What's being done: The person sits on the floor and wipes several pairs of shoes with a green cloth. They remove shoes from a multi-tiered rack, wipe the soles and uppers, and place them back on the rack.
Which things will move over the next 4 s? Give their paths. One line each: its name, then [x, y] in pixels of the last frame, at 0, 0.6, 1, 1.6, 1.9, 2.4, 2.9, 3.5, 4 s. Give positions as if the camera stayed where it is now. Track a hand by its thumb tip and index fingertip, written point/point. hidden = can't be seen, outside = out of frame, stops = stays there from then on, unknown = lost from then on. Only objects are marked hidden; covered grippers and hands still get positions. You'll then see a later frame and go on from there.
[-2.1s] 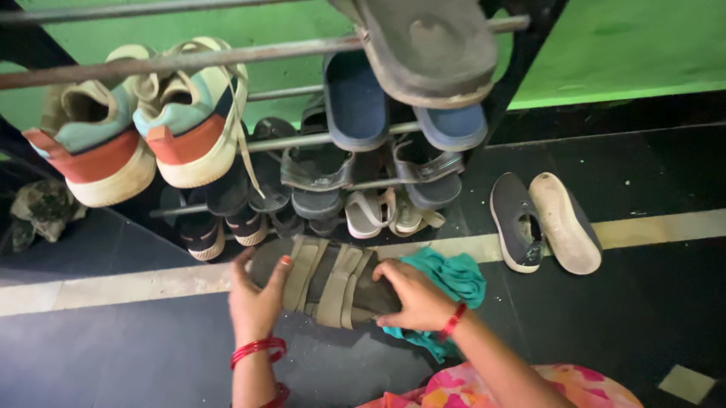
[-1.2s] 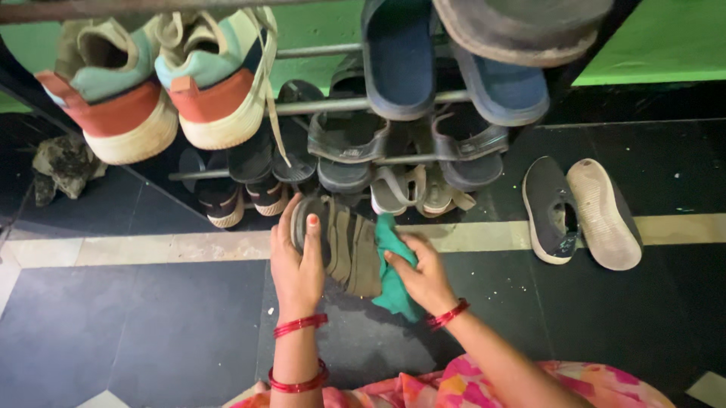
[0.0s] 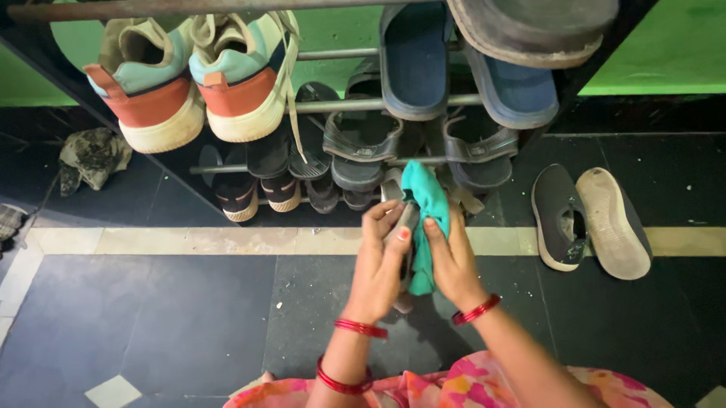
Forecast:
olive two-strap sandal: [403, 232] [385, 247] [363, 261] [347, 261] [368, 273] [362, 263] [387, 276] [397, 269] [389, 270]
teal green cloth: [427, 224] [467, 206] [365, 268] [419, 260] [386, 231] [415, 268] [413, 260] [412, 245] [424, 247]
left hand: [400, 232]/[393, 207] [352, 213]/[366, 208] [348, 219]/[347, 206] [302, 204]/[323, 199] [372, 226]/[354, 193] [323, 213]/[333, 212] [379, 253]/[364, 259] [410, 267]/[372, 259] [405, 266]/[407, 226]
right hand: [430, 223]/[431, 196] [473, 186]/[481, 173] [376, 274]/[376, 244] [436, 237]/[429, 224] [400, 260]/[391, 222] [422, 267]/[409, 247] [416, 251]/[394, 234] [424, 233]/[414, 217] [440, 222]/[440, 202]

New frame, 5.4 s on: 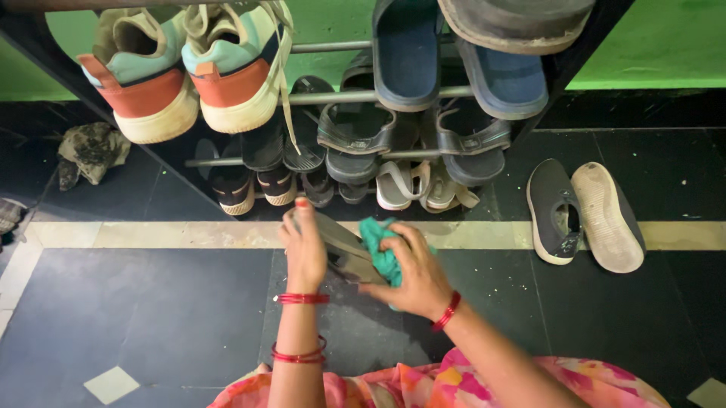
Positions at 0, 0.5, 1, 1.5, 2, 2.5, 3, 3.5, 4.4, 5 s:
olive two-strap sandal: [345, 249] [379, 247] [374, 250] [381, 247] [392, 253] [383, 234] [376, 235] [360, 263] [370, 258] [368, 262]
teal green cloth: [383, 247] [418, 228] [421, 236] [407, 252] [429, 251] [433, 241] [447, 286] [433, 277] [442, 278] [443, 281]
left hand: [302, 201]/[287, 204] [362, 229]/[364, 194] [345, 229]/[361, 189] [382, 241]/[377, 189] [407, 275]/[384, 193] [375, 246]/[374, 196] [389, 278]/[356, 202] [366, 274]/[328, 260] [391, 288]/[349, 233] [373, 249]/[343, 252]
right hand: [371, 291]/[389, 245] [409, 232]/[418, 210] [415, 231]/[418, 206] [380, 279]/[413, 186] [410, 282]/[404, 192] [415, 245]/[421, 194] [415, 253]/[425, 222] [407, 256]/[416, 215] [400, 251]/[417, 220] [398, 260]/[403, 231]

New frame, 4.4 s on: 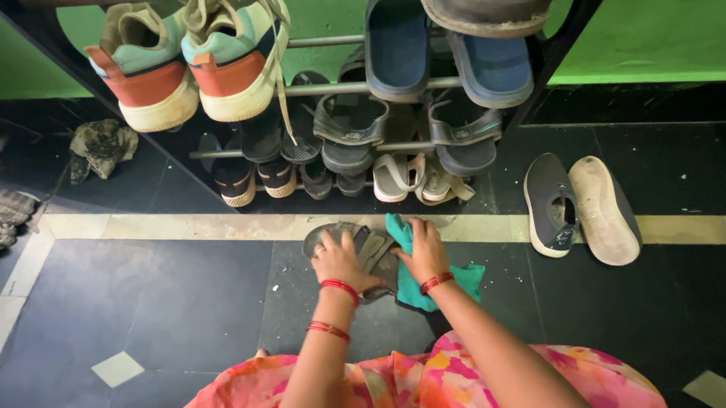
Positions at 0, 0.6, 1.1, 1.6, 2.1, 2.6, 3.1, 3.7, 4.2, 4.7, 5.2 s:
teal green cloth: [433, 278] [434, 280] [431, 273] [457, 273] [430, 278] [441, 274] [414, 253] [443, 260] [428, 278] [433, 276] [447, 282]
left hand: [383, 286]/[343, 232] [367, 248]/[338, 251] [367, 248]/[340, 249] [368, 245]/[340, 255] [372, 252]/[346, 258] [368, 246]/[346, 256] [375, 272]/[346, 259] [376, 283]/[339, 250] [365, 255]/[342, 257] [367, 244]/[341, 247] [359, 268]/[340, 246]
right hand: [393, 251]/[410, 220] [391, 259]/[396, 230] [376, 269]/[363, 252] [437, 288]/[415, 282] [377, 269]/[366, 259] [415, 264]/[400, 252] [406, 238]/[396, 223] [400, 243]/[400, 225] [376, 279]/[369, 263] [368, 282]/[372, 264] [398, 263]/[397, 256]

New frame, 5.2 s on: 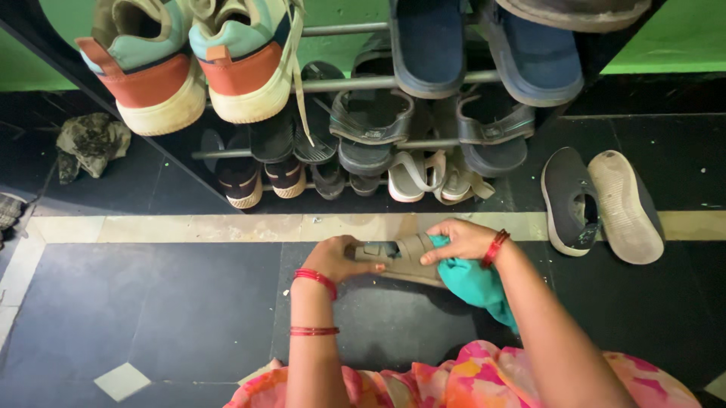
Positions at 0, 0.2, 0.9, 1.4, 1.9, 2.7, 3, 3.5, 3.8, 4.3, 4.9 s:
olive two-strap sandal: [397, 257] [399, 254] [390, 249] [418, 246] [407, 241] [408, 265] [425, 257] [440, 257] [447, 261] [463, 254] [434, 235]
teal green cloth: [474, 283] [471, 261] [470, 250] [503, 242] [501, 238] [490, 250] [460, 231] [467, 227] [482, 232] [521, 216] [504, 251]
left hand: [383, 271]/[358, 246] [381, 260]/[351, 247] [380, 249]/[348, 238] [376, 272]/[372, 234] [413, 256]/[401, 230] [406, 228]/[390, 213] [408, 209]/[414, 203] [425, 211]/[433, 212] [430, 213]/[438, 207] [475, 284]/[470, 218] [443, 269]/[429, 226]
right hand: [423, 265]/[420, 256] [426, 235]/[448, 226] [426, 247]/[426, 234] [526, 213]/[524, 210] [435, 242]/[430, 223] [502, 200]/[499, 189] [439, 228]/[436, 196] [427, 251]/[443, 212] [438, 243]/[456, 219] [478, 197]/[497, 203] [515, 217]/[531, 185]

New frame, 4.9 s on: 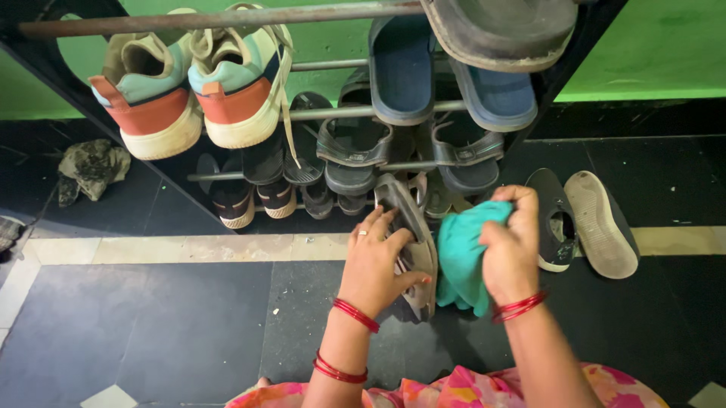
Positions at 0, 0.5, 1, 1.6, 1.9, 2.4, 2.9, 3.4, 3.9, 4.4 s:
olive two-strap sandal: [413, 247] [400, 249] [400, 251] [398, 256] [396, 254] [394, 224] [382, 247] [380, 265] [384, 188] hidden
teal green cloth: [466, 256] [427, 258] [442, 268] [446, 274] [435, 265] [458, 279] stops
left hand: [422, 281]/[409, 239] [414, 274]/[401, 238] [411, 276]/[395, 241] [406, 277]/[386, 245] [408, 275]/[390, 243] [397, 247]/[349, 209] [285, 209]/[270, 201] [278, 207]/[278, 202] [342, 268]/[334, 197] [354, 94]/[321, 64]
right hand: [487, 229]/[500, 199] [426, 260]/[423, 248] [446, 252]/[448, 244] [420, 240]/[416, 235] [439, 292]/[444, 258] [428, 272]/[422, 234] [408, 269]/[402, 241] [398, 277]/[394, 252] [416, 232]/[413, 203] [515, 91]/outside

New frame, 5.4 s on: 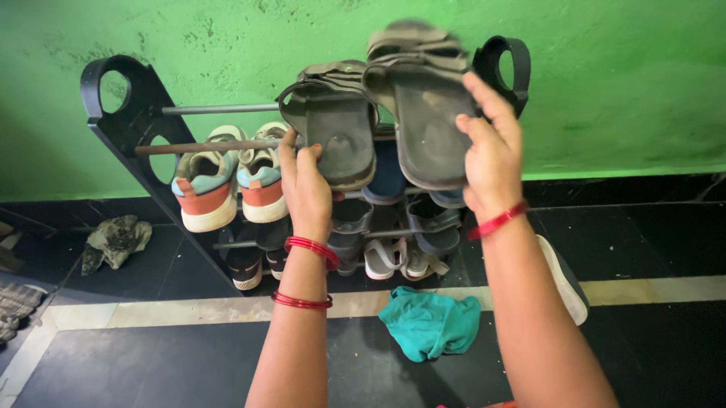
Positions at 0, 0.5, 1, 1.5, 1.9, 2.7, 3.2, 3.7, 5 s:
olive two-strap sandal: [335, 125] [357, 121] [344, 139] stops
olive two-strap sandal: [424, 107] [441, 118] [428, 136] stops
dark grey slip-on shoe: [503, 281] [503, 281] [503, 281] [487, 271] [461, 310] [304, 346] stops
dark grey slip-on shoe: [565, 281] [565, 281] [565, 281] [519, 272] [503, 294] [358, 329] stops
blue, orange and cream sneaker: [209, 181] [209, 181] [209, 181] [209, 181] [209, 181] [196, 196] [161, 258] [168, 131] [187, 137]
blue, orange and cream sneaker with loose lace: [264, 176] [264, 176] [264, 176] [264, 176] [264, 176] [257, 193] [269, 232] [258, 118] [263, 130]
left hand: [312, 157]/[300, 134] [331, 142]/[327, 133] [477, 247]/[475, 246] [502, 324]/[490, 287] [473, 332]/[451, 308] [231, 226]/[185, 199] [171, 276]/[115, 259] [184, 150]/[126, 129] [325, 263]/[321, 262]
right hand: [466, 123]/[470, 81] [476, 108]/[474, 90] [541, 241]/[542, 237] [511, 286]/[535, 284] [510, 303]/[517, 291] [240, 246]/[258, 175] [261, 263]/[276, 228] [220, 164]/[248, 128] [391, 254]/[413, 252]

